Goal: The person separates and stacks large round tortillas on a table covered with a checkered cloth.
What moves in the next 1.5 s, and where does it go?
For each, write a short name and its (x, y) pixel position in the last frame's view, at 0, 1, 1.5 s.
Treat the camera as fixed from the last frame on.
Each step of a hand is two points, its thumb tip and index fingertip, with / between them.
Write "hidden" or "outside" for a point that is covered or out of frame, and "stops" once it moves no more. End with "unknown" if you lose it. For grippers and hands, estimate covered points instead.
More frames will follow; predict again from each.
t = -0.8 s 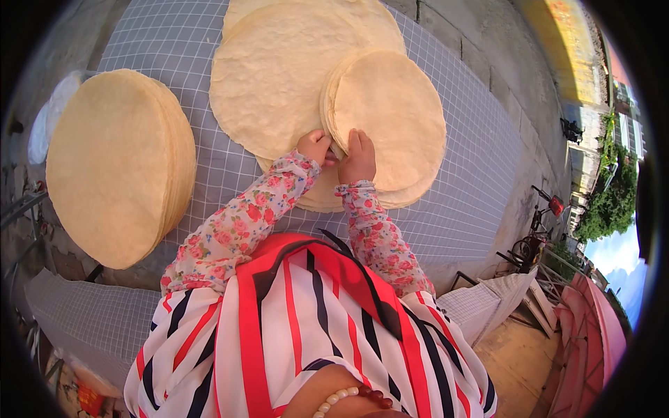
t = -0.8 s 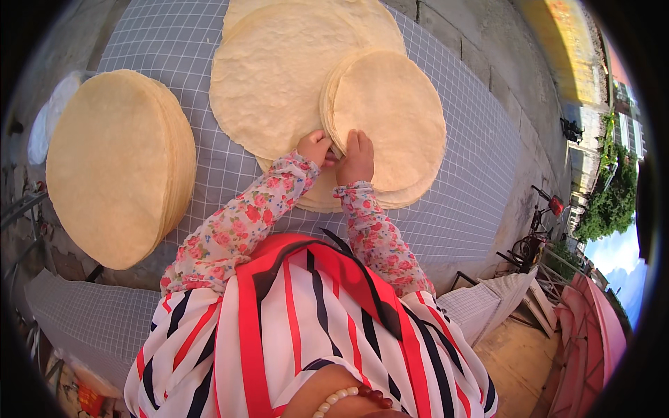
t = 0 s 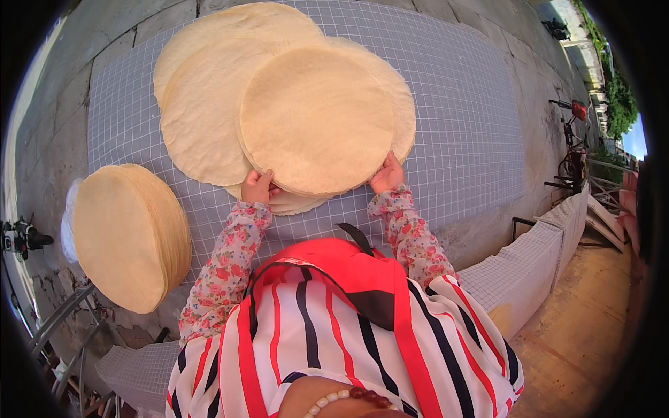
left hand: (269, 169)/(271, 172) (236, 155)/(234, 149) (240, 148)/(238, 147)
right hand: (391, 152)/(377, 144) (389, 113)/(383, 108) (387, 120)/(383, 115)

